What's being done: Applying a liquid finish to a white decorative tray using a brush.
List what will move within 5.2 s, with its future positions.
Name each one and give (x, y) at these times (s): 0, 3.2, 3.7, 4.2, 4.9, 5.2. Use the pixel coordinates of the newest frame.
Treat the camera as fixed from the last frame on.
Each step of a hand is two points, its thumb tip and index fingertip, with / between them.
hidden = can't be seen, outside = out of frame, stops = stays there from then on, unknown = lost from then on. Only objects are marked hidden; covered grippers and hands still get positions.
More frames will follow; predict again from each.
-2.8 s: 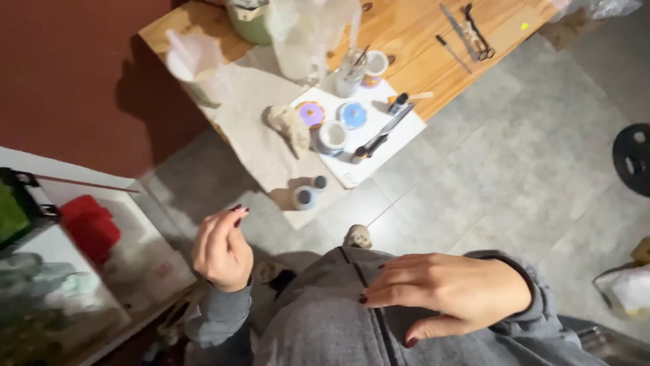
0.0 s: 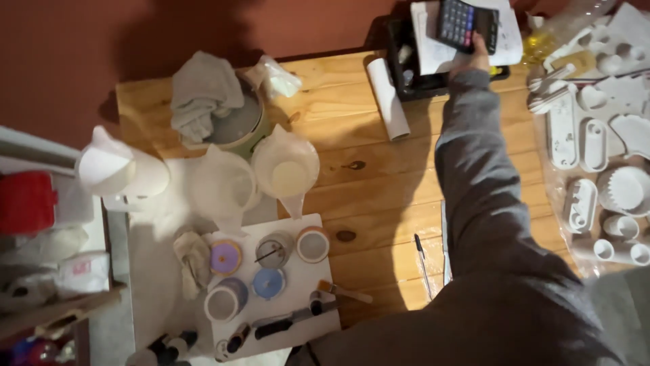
white paper notebook: (462, 41) (476, 56) stops
green electric pot with cloth on top: (232, 114) (232, 114) (263, 103) (336, 88) (344, 87) (344, 87)
translucent plastic pitcher: (285, 168) (285, 168) (285, 168) (285, 168) (292, 147) (255, 90)
translucent plastic pitcher: (222, 187) (222, 187) (222, 187) (222, 187) (232, 170) (189, 103)
right hand: (476, 32)/(470, 28) (282, 55)/(281, 46) (280, 56)/(278, 59) (368, 59)/(367, 63) (303, 178)/(297, 178) (269, 115)/(262, 117)

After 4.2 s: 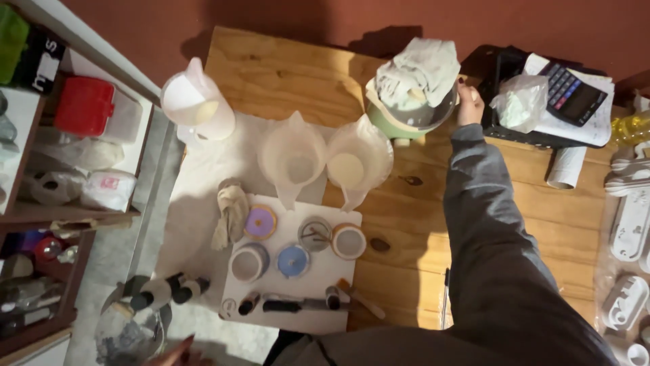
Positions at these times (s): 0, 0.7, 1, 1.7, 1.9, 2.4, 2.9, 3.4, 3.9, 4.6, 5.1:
translucent plastic pitcher: (359, 159) (363, 140) (350, 74) (366, 57) (364, 60) (348, 92) stops
translucent plastic pitcher: (295, 156) (298, 141) (285, 65) (299, 39) (302, 42) (294, 69) stops
translucent pitcher with cream residue: (198, 105) (198, 105) (198, 105) (198, 105) (198, 105) (198, 105) (218, 62) (227, 55) hidden hidden hidden
flat paintbrush with orange bristles: (360, 298) (360, 298) (360, 298) (360, 298) (360, 298) (360, 298) (360, 298) (360, 298) (360, 298) (395, 296) (361, 322)
right hand: (462, 81)/(458, 85) (365, 175)/(357, 172) (355, 102)/(346, 102) (368, 76)/(366, 89) (366, 76)/(365, 87) (401, 206)/(399, 194) (416, 262)/(416, 246) (418, 304)/(418, 287) (401, 347)/(397, 338) (385, 313)/(390, 313) (354, 326)/(357, 329)

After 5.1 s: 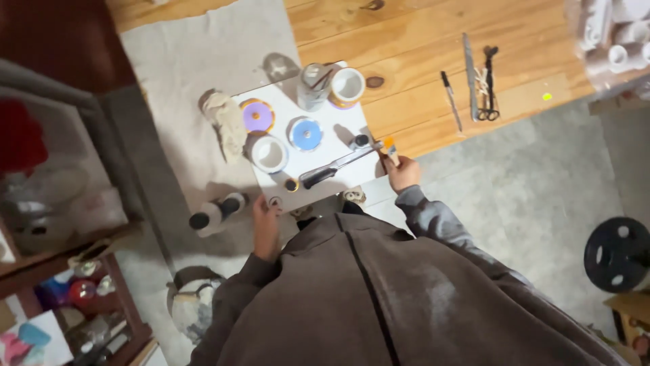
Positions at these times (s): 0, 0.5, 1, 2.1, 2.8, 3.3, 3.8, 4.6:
flat paintbrush with orange bristles: (391, 153) (408, 129) (382, 129) stops
silver table knife: (471, 77) (471, 77) (471, 77) (473, 73) (427, 93) stops
bunch of short white wick pieces: (481, 81) (481, 81) (481, 81) (481, 81) (481, 81) (478, 78) (461, 83) (402, 125)
left hand: (275, 205)/(267, 193) (267, 212)/(262, 201) (331, 215)/(334, 220) (418, 172)/(419, 168) (412, 176)/(413, 172) (419, 170)/(419, 167) (442, 116)/(446, 104) (343, 126)/(349, 136)
right hand: (387, 158)/(391, 162) (403, 147)/(409, 144) (465, 120)/(469, 119) (477, 102)/(484, 102) (444, 118)/(451, 116) (479, 80)/(488, 78) (476, 92)/(472, 88) (432, 85)/(429, 85)

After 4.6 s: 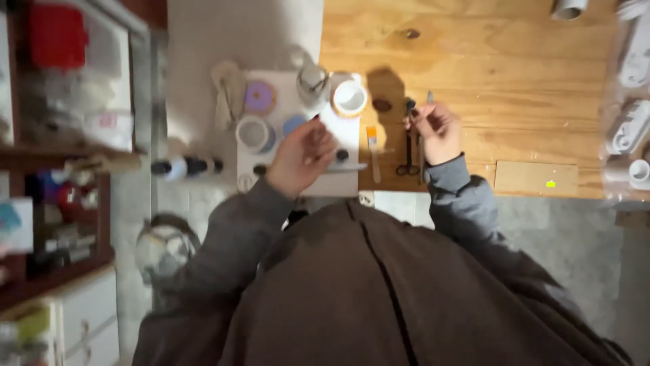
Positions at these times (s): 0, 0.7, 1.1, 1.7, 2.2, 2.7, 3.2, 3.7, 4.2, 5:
flat paintbrush with orange bristles: (374, 150) (374, 150) (374, 150) (374, 150) (374, 150) (374, 150) (374, 150) (374, 150) (371, 142) (397, 156)
bunch of short white wick pieces: (378, 144) (286, 164) (236, 135) (164, 93) (164, 93) (164, 93) hidden hidden hidden hidden
larger black-capped bottle with blue label: (175, 167) (175, 167) (175, 167) (175, 167) (167, 167) (163, 37) (192, 17) stops
small black-capped bottle: (203, 166) (203, 166) (203, 166) (203, 166) (195, 169) (224, 30) (225, 17) (228, 22) stops
crumpled beige rag: (227, 95) (227, 95) (227, 95) (227, 95) (227, 95) (227, 95) (229, 79) (197, 115) (199, 121) (199, 121)
left hand: (314, 122)/(316, 133) (276, 141)/(304, 144) (178, 87)/(180, 106) (164, 142)/(164, 104) (185, 175)/(170, 150) (186, 56)/(157, 26) (226, 69)/(196, 56) (189, 121)/(175, 98) (227, 176)/(226, 165) (238, 157)/(247, 159)
right hand: (417, 115)/(415, 114) (324, 152)/(326, 149) (325, 148)/(327, 146) (323, 160)/(326, 158) (193, 178)/(177, 151) (213, 44)/(221, 35) (222, 21)/outside (389, 136)/(390, 131) (373, 164)/(381, 160) (351, 188)/(353, 180)

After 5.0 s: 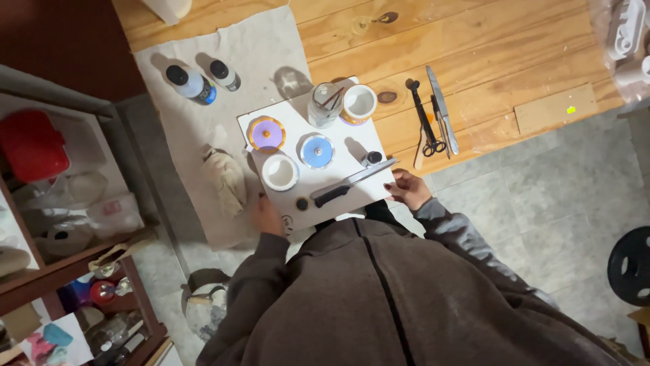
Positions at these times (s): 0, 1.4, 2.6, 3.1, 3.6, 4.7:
white square board: (318, 155) (309, 88) (294, 92) stops
long white oval tray with lotus relief: hidden outside outside outside outside (470, 91)
left hand: (267, 198)/(276, 197) (252, 124)/(255, 123) unknown
right hand: (389, 187)/(387, 179) (378, 123)/(377, 112) outside outside outside (494, 141)/(481, 118)

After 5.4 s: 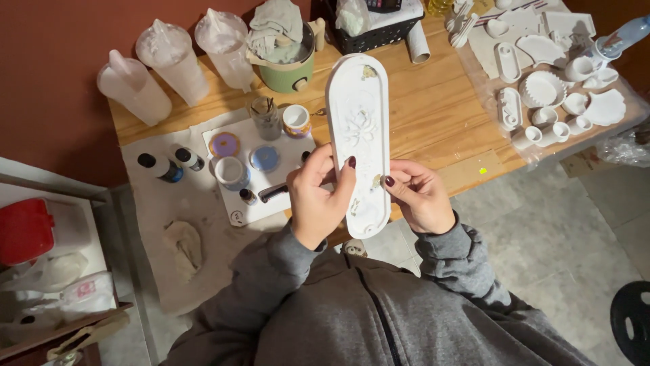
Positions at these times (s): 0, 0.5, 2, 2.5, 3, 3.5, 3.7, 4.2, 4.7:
crumpled beige rag: (184, 247) (184, 247) (184, 247) (184, 247) (184, 247) (184, 247) (184, 247) (184, 247) (132, 248)
long white oval tray with lotus relief: (361, 144) (365, 142) (358, 136) (321, 126) (282, 152) (298, 237) (296, 262) (281, 277) (237, 236)
left hand: (353, 164)/(348, 144) (361, 168)/(351, 139) (342, 168)/(335, 137) (301, 152)/(303, 123) (230, 159)/(315, 127) (300, 246)/(307, 232) (296, 270)/(300, 256) (166, 287)/(169, 271) (143, 259)/(123, 244)
right hand: (390, 183)/(383, 165) (396, 184)/(389, 165) (393, 179)/(384, 161) (377, 197)/(333, 197) (307, 233)/(346, 187) (359, 237)/(325, 244) (328, 251)/(309, 269) (308, 272)/(297, 290) (263, 227)/(240, 242)

